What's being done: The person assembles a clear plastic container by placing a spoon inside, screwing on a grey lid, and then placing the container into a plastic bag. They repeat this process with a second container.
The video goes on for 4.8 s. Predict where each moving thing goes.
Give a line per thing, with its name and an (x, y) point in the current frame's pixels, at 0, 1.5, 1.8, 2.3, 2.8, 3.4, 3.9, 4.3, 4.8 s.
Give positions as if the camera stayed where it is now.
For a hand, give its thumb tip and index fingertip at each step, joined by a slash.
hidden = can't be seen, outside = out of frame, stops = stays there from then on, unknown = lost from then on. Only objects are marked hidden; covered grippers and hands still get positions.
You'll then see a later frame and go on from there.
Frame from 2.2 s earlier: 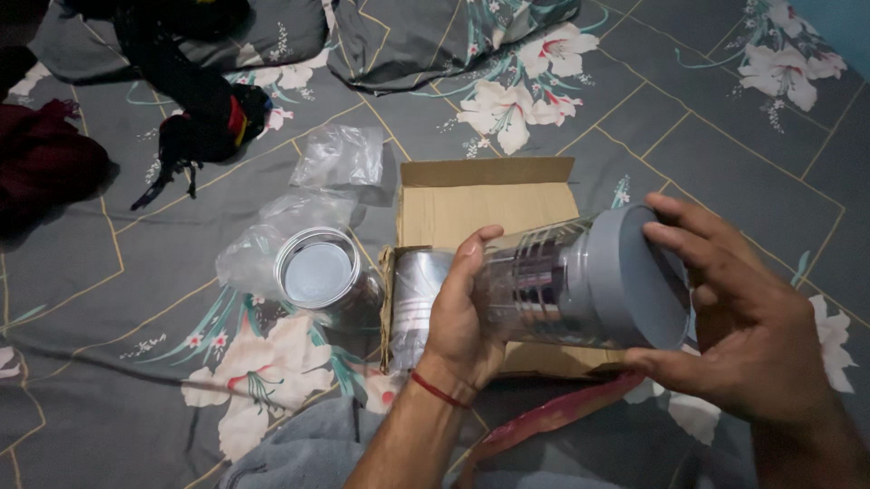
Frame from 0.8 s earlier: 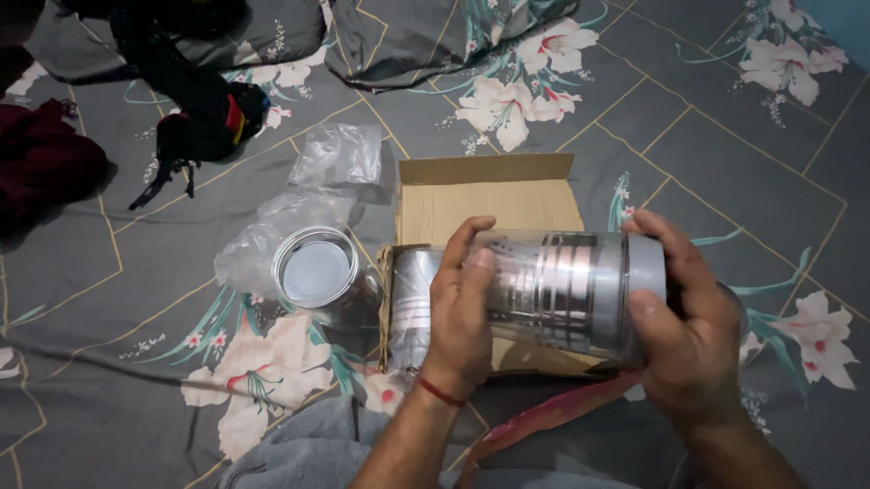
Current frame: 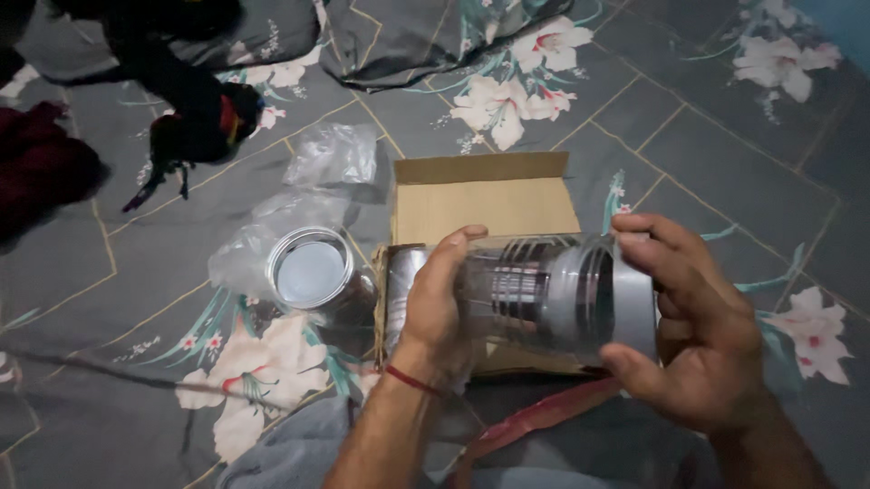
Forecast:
clear plastic jar with silver stripes: (541, 293) (535, 292) (531, 289) (531, 289) (512, 269) (521, 270) (522, 272) (525, 274) (529, 276)
grey screw lid: (635, 299) (611, 296) (624, 295) (610, 293) (678, 259) (662, 257) (710, 298) (730, 303) (730, 303)
left hand: (455, 245)/(483, 234) (464, 242)/(485, 230) (459, 242)/(481, 231) (461, 244)/(484, 230) (432, 232)/(456, 221) (435, 225)/(464, 216) (437, 229)/(465, 220) (440, 229)/(466, 222) (445, 230)/(471, 222)
right hand: (608, 345)/(633, 235) (596, 371)/(603, 252) (618, 383)/(626, 256) (603, 375)/(615, 249) (637, 303)/(675, 196) (632, 249)/(697, 237) (650, 320)/(678, 296) (625, 299)/(627, 270) (626, 281)/(625, 261)

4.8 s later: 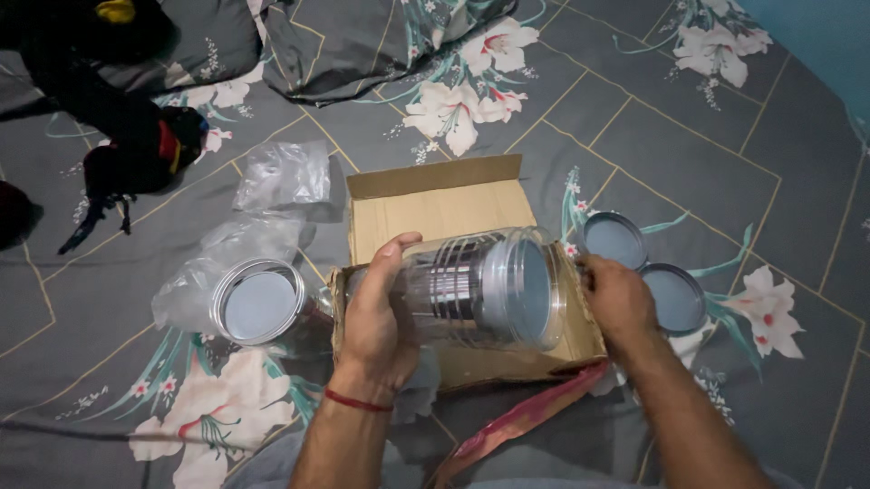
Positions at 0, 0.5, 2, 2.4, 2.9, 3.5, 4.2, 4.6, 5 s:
clear plastic jar with silver stripes: (480, 289) (475, 284) (495, 304) (495, 304) (499, 313) (496, 312) (494, 312) (497, 312) (497, 299)
small grey plastic spoon: hidden (596, 263) (598, 266) (601, 261) (539, 261) (534, 268) hidden hidden hidden
left hand: (390, 250)/(417, 239) (383, 245)/(418, 232) (414, 260)/(444, 257) (414, 260)/(446, 256) (421, 259)/(452, 256) (423, 261)/(452, 257) (421, 259)/(452, 255) (426, 261)/(457, 261) (411, 260)/(444, 252)
right hand: (583, 280)/(581, 260) (600, 295)/(605, 260) (627, 271)/(644, 266) (627, 258)/(652, 258) (574, 264)/(589, 249) (562, 270)/(569, 270) (544, 276)/(549, 266) (549, 282)/(550, 261) (622, 243)/(625, 228)

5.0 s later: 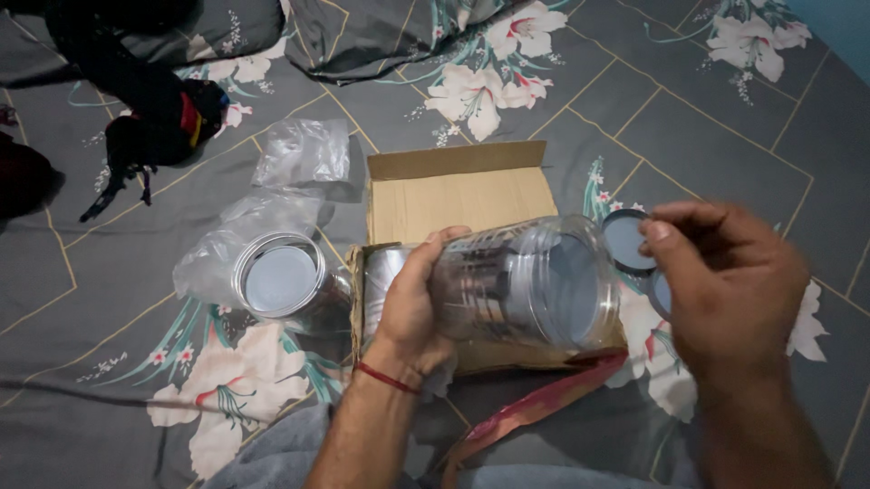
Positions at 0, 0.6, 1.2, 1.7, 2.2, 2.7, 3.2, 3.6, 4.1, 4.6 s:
clear plastic jar with silver stripes: (519, 284) (504, 276) (504, 279) (508, 282) (511, 284) (511, 282) (511, 285) (511, 284) stops
grey screw lid: (661, 292) (675, 284) (612, 278) (588, 285) (586, 284) (597, 281) (587, 284) (586, 285) (595, 284) (603, 279)
left hand: (433, 240)/(467, 234) (415, 237)/(449, 226) (419, 234)/(447, 227) (427, 239)/(451, 228) (430, 239)/(452, 229) (432, 242)/(455, 230) (432, 242)/(453, 231) (435, 240)/(456, 230) (441, 237)/(459, 224) (464, 251)/(454, 213)
right hand: (654, 230)/(658, 216) (640, 297)/(712, 261) (587, 341)/(624, 204) (577, 366)/(609, 216) (576, 361)/(592, 227) (582, 365)/(598, 237) (578, 367)/(591, 239) (577, 368)/(587, 240) (574, 359)/(600, 233) (578, 338)/(607, 218)

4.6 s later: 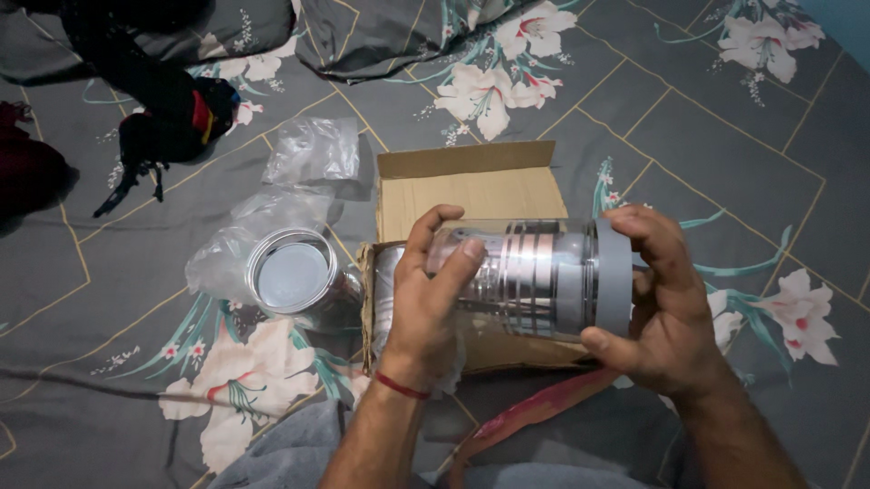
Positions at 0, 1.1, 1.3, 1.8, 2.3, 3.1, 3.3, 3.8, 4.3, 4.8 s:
clear plastic jar with silver stripes: (522, 276) (517, 284) (518, 285) (518, 283) (519, 284) (515, 277) (509, 277) (510, 281) (511, 280) (502, 276)
grey screw lid: (613, 278) (600, 291) (602, 291) (602, 288) (605, 283) (598, 278) (588, 278) (587, 283) (585, 284) (578, 281)
left hand: (475, 249)/(464, 211) (455, 239)/(463, 219) (460, 237)/(465, 217) (458, 239)/(463, 219) (461, 239)/(464, 220) (458, 237)/(459, 217) (449, 236)/(453, 217) (448, 238)/(452, 219) (450, 237)/(454, 218) (442, 240)/(447, 220)
right hand: (588, 337)/(618, 217) (573, 371)/(589, 240) (573, 368)/(592, 237) (577, 362)/(601, 213) (587, 325)/(605, 212) (602, 329)/(608, 209) (601, 343)/(614, 207) (593, 366)/(608, 218) (584, 361)/(604, 212) (572, 356)/(589, 215)

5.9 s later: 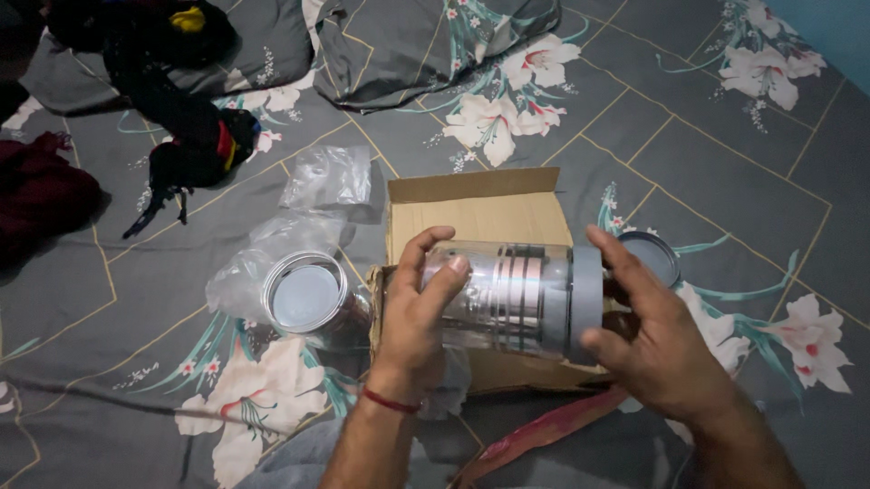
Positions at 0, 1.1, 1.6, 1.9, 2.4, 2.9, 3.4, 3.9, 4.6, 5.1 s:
clear plastic jar with silver stripes: (508, 297) (519, 293) (517, 294) (525, 298) (528, 294) (522, 299) (526, 294) (523, 289) (480, 273) (458, 269)
grey screw lid: (586, 303) (603, 295) (603, 296) (613, 296) (616, 294) (607, 301) (612, 294) (608, 290) (528, 237) (480, 225)
left hand: (458, 266)/(453, 233) (472, 275)/(463, 234) (476, 276)/(464, 235) (481, 284)/(463, 237) (484, 284)/(467, 240) (483, 285)/(466, 244) (484, 290)/(464, 241) (472, 274)/(455, 224) (404, 255)/(451, 235) (383, 255)/(444, 229)
right hand: (578, 338)/(594, 228) (590, 315)/(604, 229) (593, 312)/(608, 229) (608, 312)/(608, 234) (600, 319)/(612, 236) (597, 327)/(606, 240) (596, 317)/(611, 232) (576, 345)/(613, 224) (820, 335)/(630, 311) (692, 237)/(586, 318)

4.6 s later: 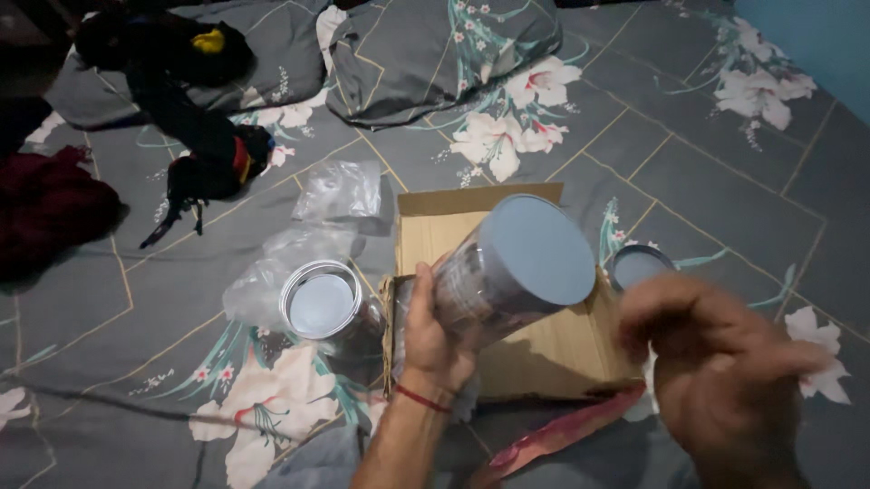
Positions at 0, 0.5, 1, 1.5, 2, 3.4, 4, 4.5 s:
clear plastic jar with silver stripes: (492, 285) (471, 282) (467, 279) (464, 279) (483, 279) (445, 275) (529, 320) (538, 315)
grey screw lid: (538, 251) (491, 239) (486, 235) (480, 235) (501, 239) (476, 224) (577, 307) (600, 311)
small clear plastic bag: (340, 192) (340, 192) (340, 192) (340, 192) (340, 192) (354, 201) (448, 228) (535, 253)
left hand: (418, 268)/(463, 248) (398, 268)/(456, 243) (391, 269)/(454, 241) (391, 272)/(453, 242) (403, 278)/(468, 247) (355, 271)/(411, 228) (460, 286)/(521, 272) (466, 285)/(509, 276)
right hand: (824, 345)/(640, 323) (700, 252)/(598, 330) (693, 253)/(596, 328) (687, 258)/(594, 331) (562, 272)/(567, 221) (428, 235)/(429, 229) (560, 329)/(556, 308) (615, 306)/(597, 291)

